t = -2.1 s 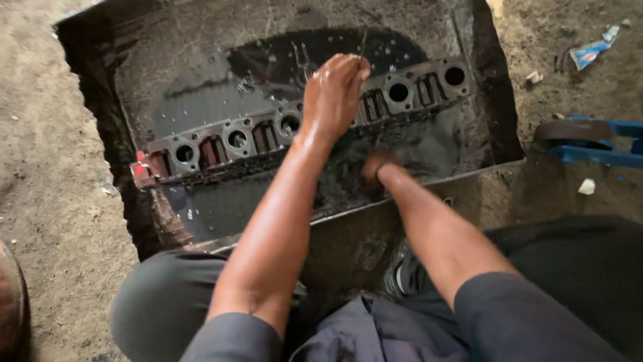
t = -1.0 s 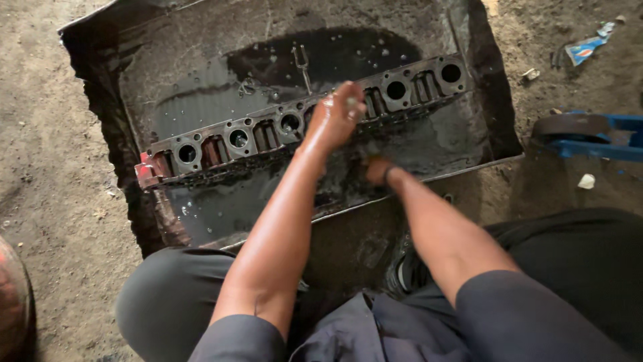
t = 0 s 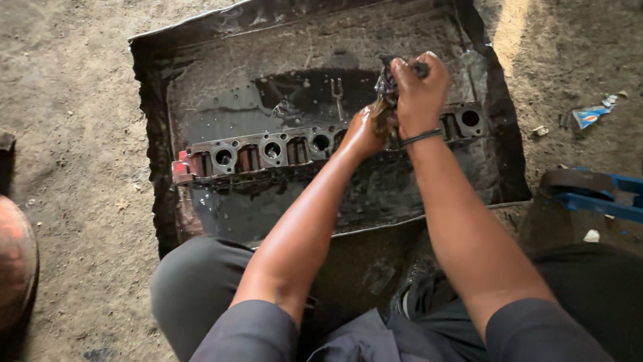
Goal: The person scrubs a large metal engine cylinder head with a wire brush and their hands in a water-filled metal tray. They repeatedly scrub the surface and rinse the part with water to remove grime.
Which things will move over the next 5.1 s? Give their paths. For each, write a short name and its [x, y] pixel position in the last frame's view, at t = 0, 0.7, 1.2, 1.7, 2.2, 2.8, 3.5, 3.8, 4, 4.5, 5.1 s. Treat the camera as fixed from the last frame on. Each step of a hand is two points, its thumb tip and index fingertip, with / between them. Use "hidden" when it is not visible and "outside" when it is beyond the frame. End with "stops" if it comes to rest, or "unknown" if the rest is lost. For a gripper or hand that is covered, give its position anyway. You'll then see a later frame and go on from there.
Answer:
wire bottle brush: [381, 123] [383, 126] [379, 125] [369, 116] [368, 112] [378, 112] stops
dark wet rag: [394, 80] [407, 125] [367, 184] stops
left hand: [386, 126]/[388, 113] [380, 124]/[382, 111] [377, 131]/[382, 113] [348, 140]/[333, 103] [342, 153]/[325, 108] [342, 152]/[326, 107] stops
right hand: [392, 68]/[405, 78] [413, 118]/[410, 130] [376, 154]/[384, 160] [368, 105]/[373, 114] [362, 103]/[366, 111] [376, 106]/[380, 109] [374, 100]/[374, 108] [378, 95]/[374, 104] [373, 94]/[369, 108] [373, 95]/[382, 98] [394, 85]/[384, 102]

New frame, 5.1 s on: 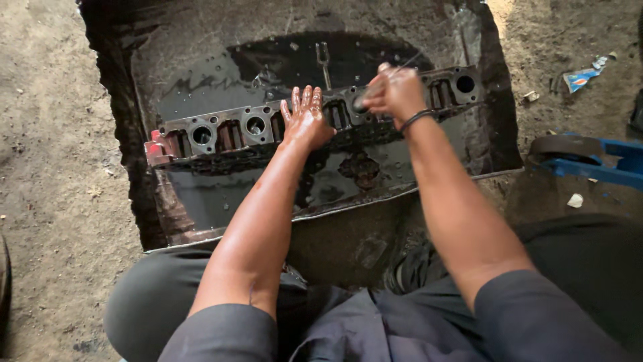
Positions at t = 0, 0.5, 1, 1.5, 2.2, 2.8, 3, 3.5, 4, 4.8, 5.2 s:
right hand: [387, 64]/[377, 83] [386, 73]/[377, 88] [392, 71]/[379, 85] [376, 69]/[371, 84] [360, 87]/[358, 83] [374, 86]/[379, 97] [371, 85]/[372, 90] [374, 81]/[372, 84] [367, 81]/[360, 87] [362, 89]/[365, 100] [372, 88]/[382, 87]

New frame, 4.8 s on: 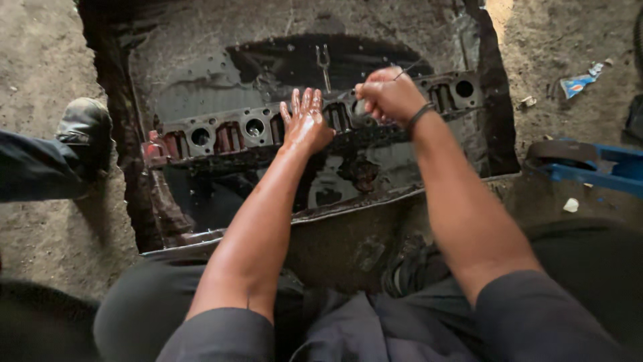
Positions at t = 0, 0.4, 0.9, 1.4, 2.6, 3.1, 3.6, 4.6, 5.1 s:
left hand: [332, 133]/[315, 90] [332, 132]/[315, 88] [333, 132]/[316, 89] [332, 131]/[313, 88] [332, 130]/[316, 90] [319, 120]/[314, 119] [324, 118]/[312, 123] [326, 120]/[314, 118] [320, 118]/[313, 122]
right hand: [361, 90]/[365, 100] [372, 89]/[382, 87] [364, 89]/[374, 87] [367, 89]/[371, 110] [369, 88]/[382, 94] [361, 84]/[370, 86] [368, 84]/[378, 98] [361, 92]/[366, 95] [364, 79]/[374, 96]

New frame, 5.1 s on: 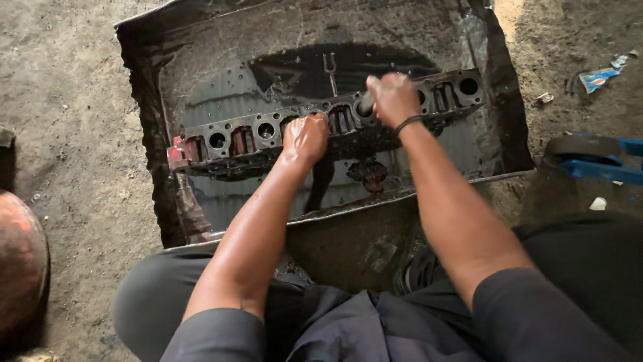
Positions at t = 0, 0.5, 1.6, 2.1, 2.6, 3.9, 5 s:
left hand: [324, 125]/[318, 129] [331, 127]/[320, 132] [325, 127]/[316, 128] [322, 147]/[318, 112] stops
right hand: [368, 87]/[379, 104] [366, 85]/[379, 97] [370, 89]/[382, 91] [370, 82]/[380, 84] [365, 72]/[369, 88] [359, 92]/[369, 93] [359, 97]/[368, 97]

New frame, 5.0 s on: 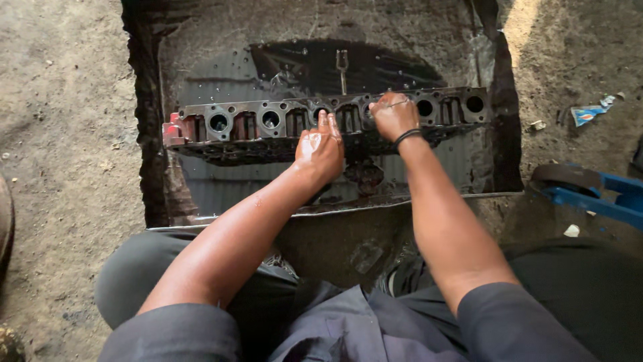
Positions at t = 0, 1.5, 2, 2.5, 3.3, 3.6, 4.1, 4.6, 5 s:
right hand: [370, 101]/[378, 103] [379, 88]/[383, 91] [373, 94]/[381, 96] [372, 100]/[380, 101] [372, 99]/[379, 101] [372, 102]/[379, 103] [374, 97]/[382, 99] [377, 95]/[381, 97] [381, 87]/[386, 91]

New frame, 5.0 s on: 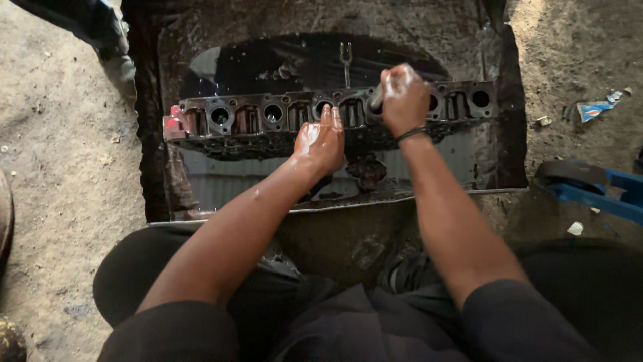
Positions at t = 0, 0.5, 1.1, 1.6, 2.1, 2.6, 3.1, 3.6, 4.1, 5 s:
wire bottle brush: [380, 94] [376, 108] [389, 93] [380, 95] [377, 102] [378, 97] [377, 103] [414, 75] [435, 93] [433, 94]
right hand: [382, 79]/[387, 83] [381, 87]/[381, 97] [394, 76]/[400, 77] [383, 78]/[384, 84] [379, 81]/[379, 88] [377, 86]/[379, 88] [380, 81]/[381, 95] [426, 51]/[424, 62] [446, 71]/[444, 80] [435, 67]/[435, 83]

